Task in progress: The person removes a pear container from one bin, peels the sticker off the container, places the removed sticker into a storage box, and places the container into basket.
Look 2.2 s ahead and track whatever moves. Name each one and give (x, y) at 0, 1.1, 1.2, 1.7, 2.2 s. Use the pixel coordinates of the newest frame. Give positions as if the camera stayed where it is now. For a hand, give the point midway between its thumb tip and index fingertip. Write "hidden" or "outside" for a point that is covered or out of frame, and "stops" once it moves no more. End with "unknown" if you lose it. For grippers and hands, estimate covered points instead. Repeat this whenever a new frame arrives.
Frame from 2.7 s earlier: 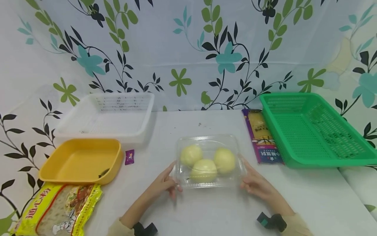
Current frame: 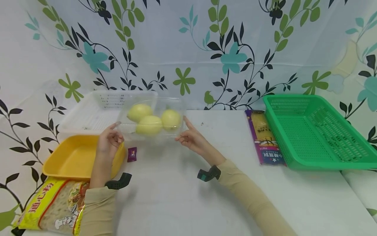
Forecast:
clear plastic container of pears: (152, 118) (132, 111) (129, 110) (121, 107) (118, 111)
left hand: (114, 125) (95, 113) (93, 112) (83, 112) (80, 119)
right hand: (180, 125) (158, 116) (155, 114) (144, 111) (139, 115)

